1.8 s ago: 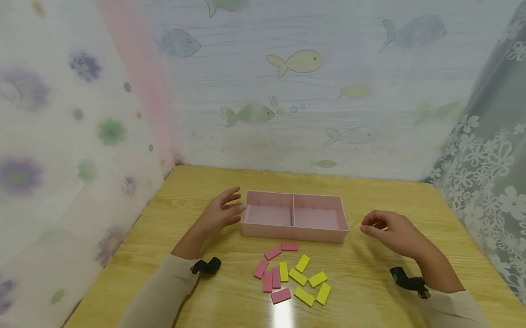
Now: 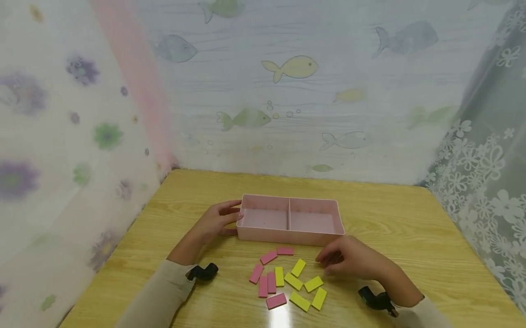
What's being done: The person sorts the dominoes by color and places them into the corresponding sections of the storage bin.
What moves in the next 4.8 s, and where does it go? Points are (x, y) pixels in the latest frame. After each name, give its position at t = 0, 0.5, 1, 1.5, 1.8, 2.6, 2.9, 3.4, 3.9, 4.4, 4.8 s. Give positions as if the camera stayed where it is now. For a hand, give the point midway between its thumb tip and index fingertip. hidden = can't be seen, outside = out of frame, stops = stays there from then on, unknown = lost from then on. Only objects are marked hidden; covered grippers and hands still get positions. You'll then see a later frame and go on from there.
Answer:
yellow domino: (314, 284) (313, 284) (313, 283) (316, 276) (316, 277) (312, 268) (310, 259) (307, 245) (293, 225) (283, 210) (280, 206)
right hand: (318, 267) (309, 278) (308, 280) (310, 276) (310, 276) (311, 267) (307, 257) (302, 241) (289, 222) (280, 208) (277, 204)

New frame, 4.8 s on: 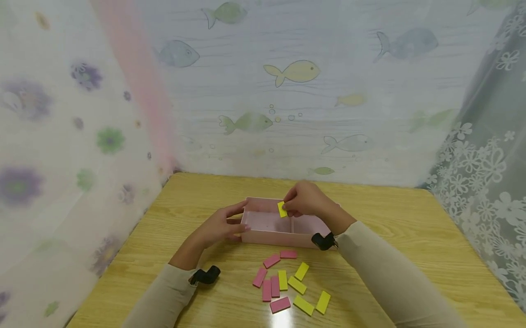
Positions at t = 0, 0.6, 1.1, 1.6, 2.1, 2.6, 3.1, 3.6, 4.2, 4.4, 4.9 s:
yellow domino: (283, 210) (276, 204) (265, 209) (263, 215) (260, 219) (260, 221) (259, 220) (254, 220) (249, 219) stops
right hand: (280, 207) (275, 203) (265, 208) (263, 214) (261, 218) (254, 208) (252, 203) (247, 206) (240, 206) (238, 202) (237, 207)

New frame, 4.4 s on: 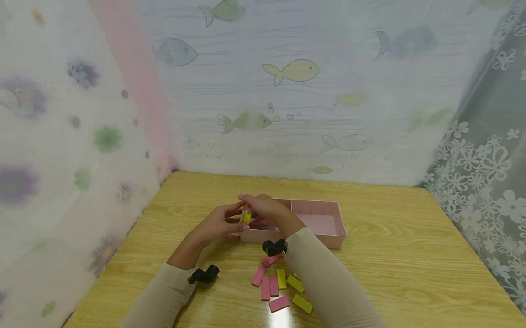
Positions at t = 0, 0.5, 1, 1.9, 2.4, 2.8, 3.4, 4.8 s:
right hand: (238, 204) (237, 210) (235, 205) (256, 212) (275, 223) (287, 234) (298, 235) (297, 263)

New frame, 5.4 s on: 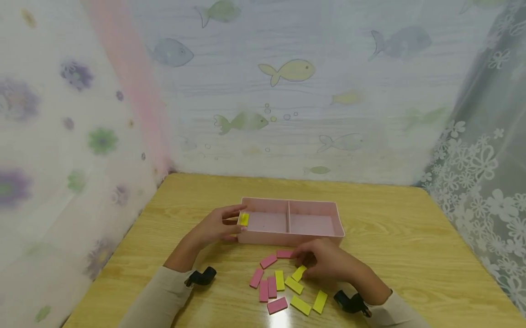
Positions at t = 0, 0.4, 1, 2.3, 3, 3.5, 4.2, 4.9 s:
yellow domino: (299, 272) (302, 272) (302, 272) (303, 266) (296, 257) (291, 252) (285, 233) (278, 202)
left hand: (244, 217) (245, 216) (245, 217) (245, 215) (243, 211) (241, 207) stops
right hand: (295, 268) (297, 268) (298, 271) (299, 264) (293, 256) (289, 250) (283, 231) (278, 200)

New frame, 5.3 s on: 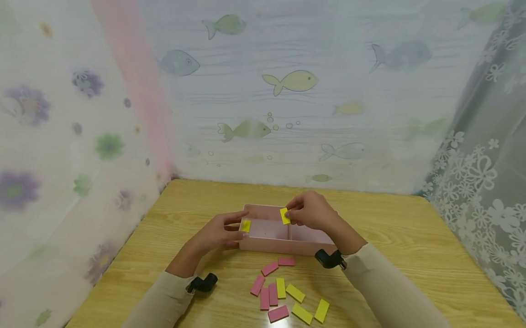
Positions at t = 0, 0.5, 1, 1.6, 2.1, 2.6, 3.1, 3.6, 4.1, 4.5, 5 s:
yellow domino: (285, 216) (280, 213) (276, 214) (274, 217) (267, 221) (262, 223) (261, 225) (259, 228) (255, 226) stops
right hand: (282, 213) (277, 212) (275, 213) (274, 216) (268, 220) (264, 223) (263, 224) (252, 215) (250, 215) stops

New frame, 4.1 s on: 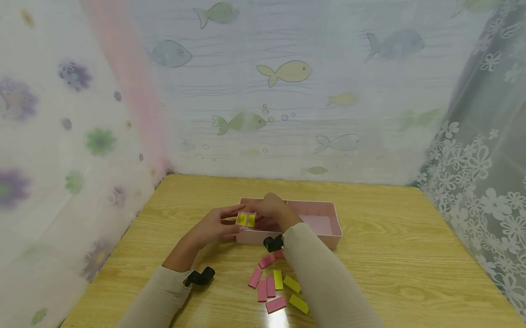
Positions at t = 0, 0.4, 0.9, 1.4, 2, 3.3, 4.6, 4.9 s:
right hand: (246, 210) (244, 211) (244, 210) (246, 206) (276, 217) (299, 260) (291, 276) (295, 272)

